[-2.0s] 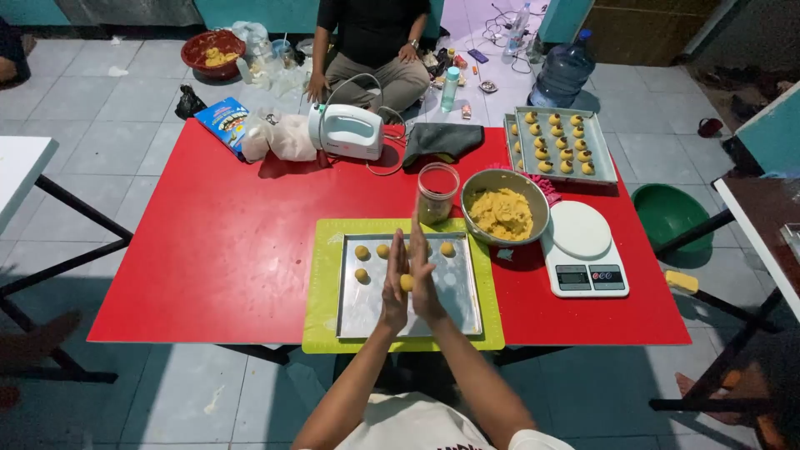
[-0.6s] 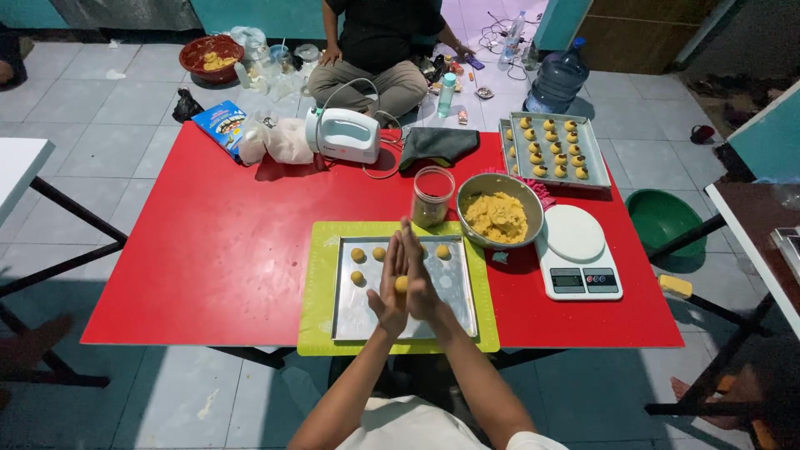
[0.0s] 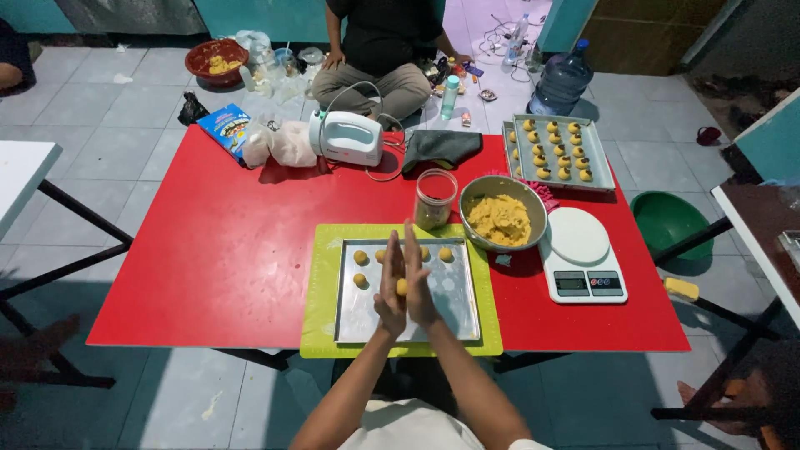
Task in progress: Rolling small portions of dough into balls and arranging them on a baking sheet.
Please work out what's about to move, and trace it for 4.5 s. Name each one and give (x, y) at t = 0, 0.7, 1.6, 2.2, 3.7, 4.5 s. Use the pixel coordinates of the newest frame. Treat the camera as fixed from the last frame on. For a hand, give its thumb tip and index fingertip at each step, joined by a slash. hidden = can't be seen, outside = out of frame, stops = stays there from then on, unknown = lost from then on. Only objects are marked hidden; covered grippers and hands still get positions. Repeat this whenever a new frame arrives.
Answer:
left hand: (368, 299)/(391, 237) (368, 301)/(385, 233) (380, 299)/(393, 236) (373, 288)/(385, 233) (372, 275)/(387, 229) (386, 295)/(391, 235)

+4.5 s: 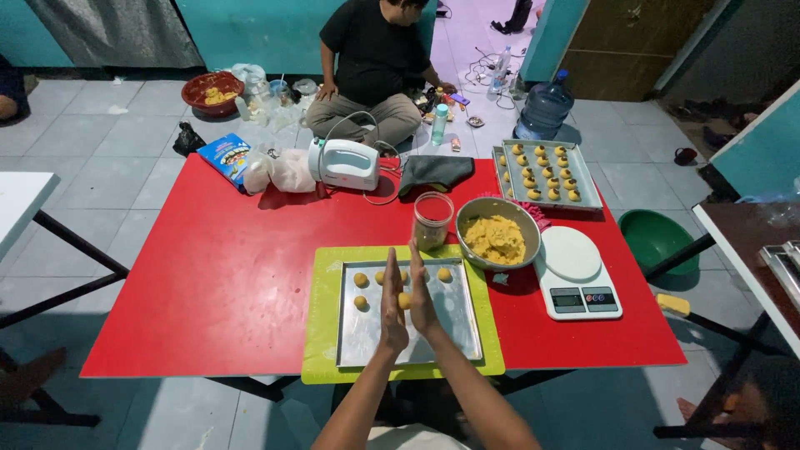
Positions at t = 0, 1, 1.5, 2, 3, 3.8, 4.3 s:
left hand: (388, 312)/(391, 254) (377, 301)/(383, 249) (385, 307)/(393, 255) (377, 298)/(383, 249) (379, 305)/(387, 256) (374, 294)/(378, 251) (377, 297)/(383, 250)
right hand: (431, 265)/(407, 247) (429, 271)/(404, 256) (432, 264)/(406, 250) (423, 276)/(397, 262) stops

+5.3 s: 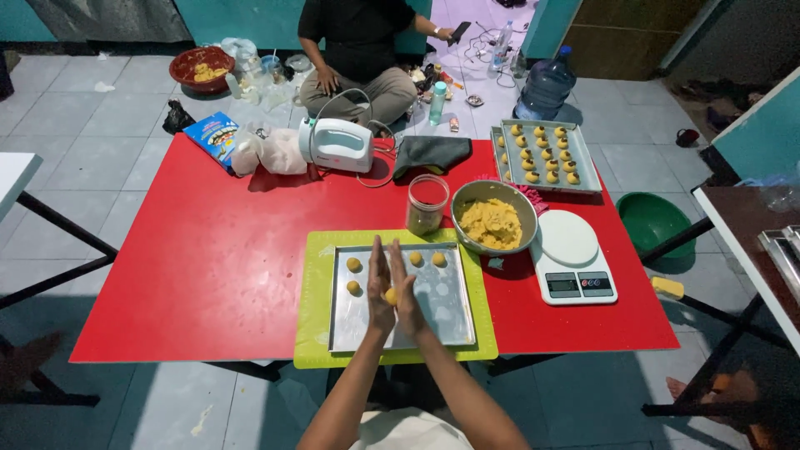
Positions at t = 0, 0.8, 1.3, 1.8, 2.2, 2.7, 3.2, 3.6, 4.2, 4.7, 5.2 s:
left hand: (373, 280)/(376, 239) (372, 298)/(384, 242) (373, 283)/(379, 241) (376, 286)/(378, 239) (382, 295)/(386, 241) (378, 285)/(379, 238) (377, 297)/(388, 241) (372, 296)/(388, 242) (369, 303)/(383, 239) (374, 300)/(386, 242) (387, 303)/(392, 246)

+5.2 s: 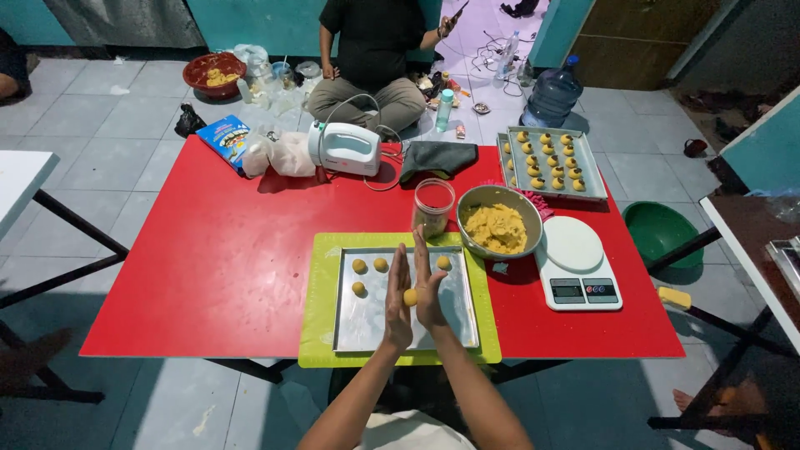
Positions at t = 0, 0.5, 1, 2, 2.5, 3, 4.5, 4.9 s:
yellow dough ball: (410, 296) (398, 296) (408, 293) (408, 293) (407, 295) (409, 294) (381, 285) (382, 284)
left hand: (392, 303)/(398, 248) (377, 280)/(384, 239) (383, 283)/(405, 253) (376, 301)/(395, 244) (389, 304)/(394, 244) (388, 308)/(393, 244) (282, 276)/(286, 256) (283, 277)/(288, 259)

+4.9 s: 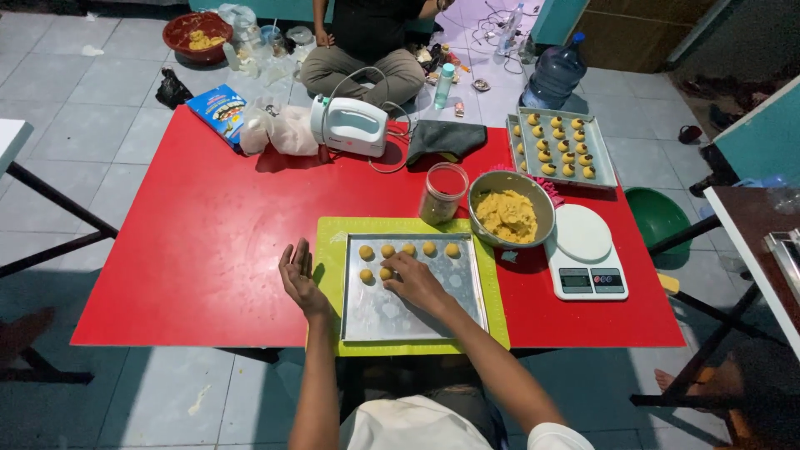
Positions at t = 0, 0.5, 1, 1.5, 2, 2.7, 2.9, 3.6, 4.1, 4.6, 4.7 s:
small piece of yellow dough: hidden hidden hidden hidden hidden (516, 223) (523, 222) (575, 234) (581, 231) stops
right hand: (386, 285)/(382, 266) (423, 249)/(419, 241) (508, 230)/(516, 208) (510, 221)/(506, 210) (510, 218)/(518, 207) (513, 229)/(511, 222) (514, 239)/(511, 214) (579, 229)/(582, 221) (565, 230)/(563, 230) (454, 283)/(457, 279) (456, 283)/(459, 280)

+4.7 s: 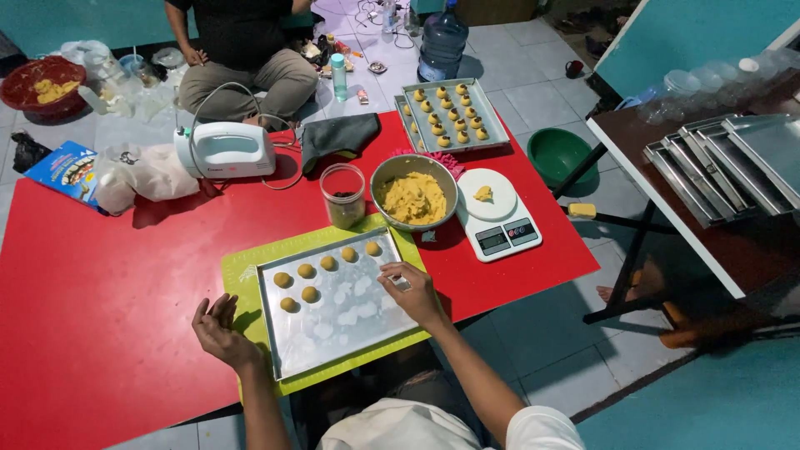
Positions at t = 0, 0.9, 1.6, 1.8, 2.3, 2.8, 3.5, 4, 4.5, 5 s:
small piece of yellow dough: (484, 194) (484, 194) (486, 190) (458, 207) hidden hidden (331, 296) (322, 297) (328, 294) (340, 291)
left hand: (203, 316)/(209, 301) (209, 313)/(209, 301) (207, 311)/(204, 300) (212, 310)/(206, 297) (307, 258)/(329, 240) (317, 260)/(327, 237) (313, 277)/(325, 245) (277, 266)/(301, 232) (292, 268)/(312, 239) (312, 272)/(329, 245)
right hand: (380, 281)/(383, 276) (460, 215)/(461, 212) (480, 192)/(493, 183) (461, 196)/(462, 199) (308, 277)/(311, 259) (320, 258)/(318, 232) (339, 251)/(323, 226) (356, 247)/(337, 216) (327, 262)/(310, 235) unknown

